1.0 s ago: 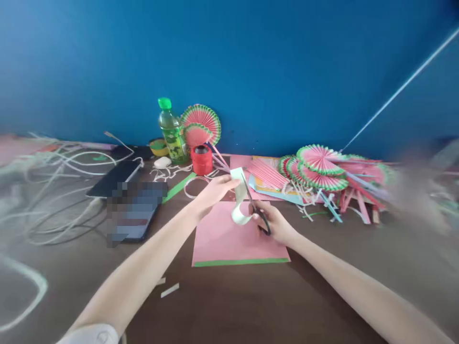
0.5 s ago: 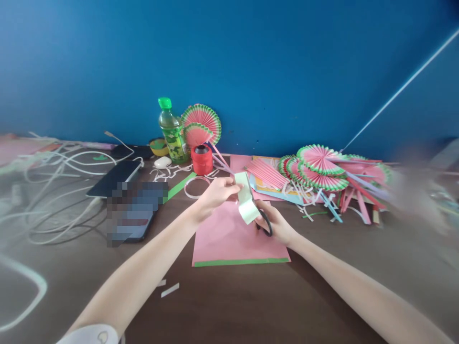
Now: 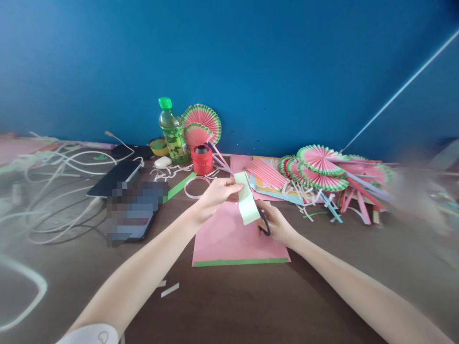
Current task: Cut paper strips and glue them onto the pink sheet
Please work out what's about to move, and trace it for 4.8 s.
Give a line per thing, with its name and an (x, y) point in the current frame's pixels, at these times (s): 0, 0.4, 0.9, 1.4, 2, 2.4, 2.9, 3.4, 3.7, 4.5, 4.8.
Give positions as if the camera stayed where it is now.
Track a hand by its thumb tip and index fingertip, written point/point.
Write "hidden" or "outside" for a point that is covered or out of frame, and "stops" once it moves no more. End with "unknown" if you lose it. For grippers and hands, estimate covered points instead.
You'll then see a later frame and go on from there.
black-handled scissors: (258, 211) (259, 209) (260, 209) (262, 202) (278, 188) (267, 198) (271, 217) (265, 208) (262, 206) stops
wide pale green paper strip: (246, 199) (249, 204) (256, 226) (246, 197) (261, 183) (242, 182) (234, 178) (225, 169) stops
left hand: (246, 186)/(247, 189) (249, 192)/(251, 195) (252, 193)/(252, 197) (235, 178)/(235, 181) (244, 187)/(243, 190) (244, 193)/(247, 191) (234, 189)/(234, 189) (228, 178)/(227, 179) (230, 178)/(228, 179) stops
right hand: (249, 217)/(254, 215) (257, 214)/(254, 215) (251, 214)/(252, 212) (253, 206)/(265, 211) (267, 193)/(279, 197) (260, 203)/(264, 207) (272, 228)/(272, 228) (260, 213)/(267, 217) (257, 212)/(260, 214) stops

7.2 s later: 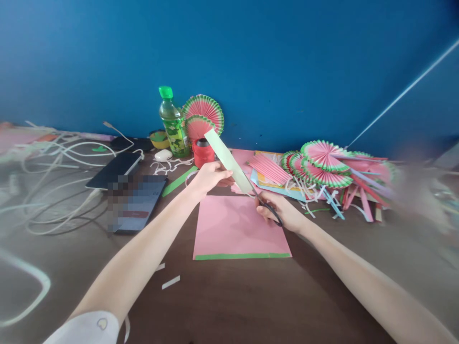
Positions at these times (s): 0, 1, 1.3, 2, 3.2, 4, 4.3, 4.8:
black-handled scissors: (261, 201) (260, 201) (260, 202) (269, 190) (264, 199) (262, 204) stops
wide pale green paper strip: (229, 162) (229, 163) (229, 165) (222, 161) (230, 163) (240, 171) (243, 174) (243, 179)
left hand: (234, 173)/(233, 174) (235, 173)/(232, 173) (237, 176)/(234, 173) (227, 172)/(224, 170) (234, 173)/(232, 170) (248, 186)/(245, 181) (249, 192)/(250, 188) (249, 195)/(252, 191)
right hand: (256, 209)/(260, 209) (252, 213)/(261, 211) (253, 213)/(260, 211) (268, 194)/(268, 202) (261, 205)/(264, 210) (261, 208)/(260, 211) stops

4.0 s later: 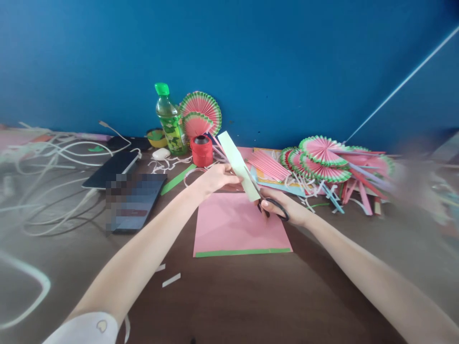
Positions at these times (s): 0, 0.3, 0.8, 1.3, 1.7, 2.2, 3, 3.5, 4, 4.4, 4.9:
black-handled scissors: (262, 199) (261, 198) (263, 199) (264, 200) (271, 202) (273, 210) (271, 211) (268, 214) stops
wide pale green paper strip: (239, 166) (242, 170) (242, 175) (243, 176) (226, 160) (241, 181) stops
left hand: (247, 181)/(244, 176) (248, 188)/(248, 183) (248, 191)/(251, 187) (250, 189)/(251, 186) (232, 173)/(229, 176) (240, 189)/(230, 194) (241, 190)/(225, 192) (244, 187)/(231, 193) stops
right hand: (261, 203)/(260, 207) (259, 204)/(261, 206) (258, 205)/(259, 206) (254, 208)/(259, 207) (270, 210)/(275, 215) (271, 221)/(274, 221) (269, 224)/(274, 222) (267, 229)/(273, 226) stops

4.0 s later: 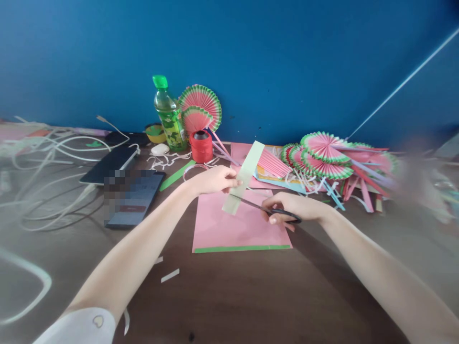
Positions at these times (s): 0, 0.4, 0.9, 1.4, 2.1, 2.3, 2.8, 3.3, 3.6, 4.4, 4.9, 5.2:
black-handled scissors: (268, 210) (268, 210) (267, 210) (294, 191) stops
wide pale green paper strip: (244, 177) (244, 178) (241, 177) (217, 170) (215, 174) stops
thin pale green paper strip: (251, 188) (251, 188) (251, 188) (251, 188) (250, 189) (252, 190) (254, 227) (244, 233) (245, 228) (244, 235) stops
left hand: (244, 185)/(230, 189) (244, 185)/(231, 190) (242, 184)/(229, 188) (213, 175)/(207, 179) (239, 200)/(232, 197) (239, 204)/(230, 198) (232, 214)/(231, 202) (214, 234)/(221, 216) (212, 236)/(219, 218) (215, 234)/(215, 217) stops
right hand: (266, 225)/(272, 222) (266, 225)/(274, 222) (265, 224)/(273, 221) (288, 204)/(286, 192) (257, 193)/(260, 194) (262, 195)/(266, 196) (276, 224)/(278, 224) (267, 231)/(279, 222) (266, 233)/(279, 224) (254, 236)/(263, 219) stops

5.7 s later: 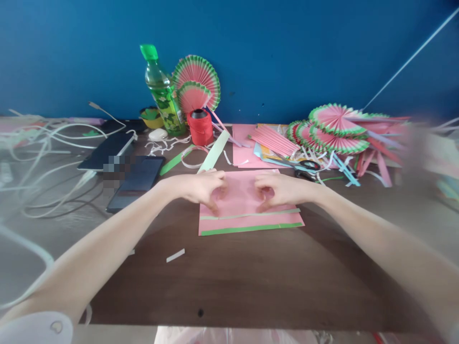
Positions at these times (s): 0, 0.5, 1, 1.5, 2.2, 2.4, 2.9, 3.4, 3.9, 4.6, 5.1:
white tape roll: (194, 157) (194, 157) (194, 157) (194, 157) (197, 155) (198, 155) (208, 138) (242, 175) (241, 176) (242, 178) (236, 173)
left hand: (221, 215)/(219, 198) (221, 214)/(218, 198) (220, 215)/(218, 199) (225, 200)/(221, 195) (197, 163)/(198, 165) (194, 164)/(198, 166) (213, 153)/(215, 148) (246, 189)/(248, 186) (245, 191)/(248, 187) (248, 194)/(252, 188) (239, 177)/(242, 167)
right hand: (256, 212)/(267, 197) (255, 214)/(267, 198) (254, 214)/(268, 197) (253, 203)/(268, 197) (255, 192)/(262, 196) (254, 191)/(260, 194) (259, 169)/(258, 171) (261, 174)/(249, 160) (258, 177)/(244, 162) (254, 179)/(246, 173) (262, 162)/(266, 166)

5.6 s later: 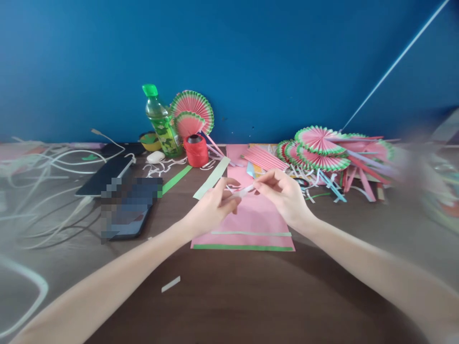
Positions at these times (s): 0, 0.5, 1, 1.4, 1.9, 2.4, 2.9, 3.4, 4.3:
thin pale green paper strip: (244, 233) (244, 233) (244, 233) (244, 233) (244, 233) (223, 233) (243, 234) stops
white tape roll: (232, 197) (236, 186) (230, 184) (231, 189) (222, 177) (230, 186) (237, 188) (235, 196) (236, 195)
left hand: (239, 200)/(240, 189) (239, 194)/(238, 192) (232, 193)/(231, 187) (233, 199)/(233, 192) (223, 188)/(224, 184) (234, 194)/(232, 189) (238, 202)/(241, 189) (237, 196)/(235, 204) (238, 201)/(241, 192)
right hand: (255, 184)/(259, 186) (248, 192)/(249, 189) (234, 227)/(225, 229) (229, 236)/(216, 233) (227, 240)/(214, 235) (230, 229)/(229, 233) (245, 196)/(245, 188) (239, 201)/(243, 203) (247, 201)/(247, 203)

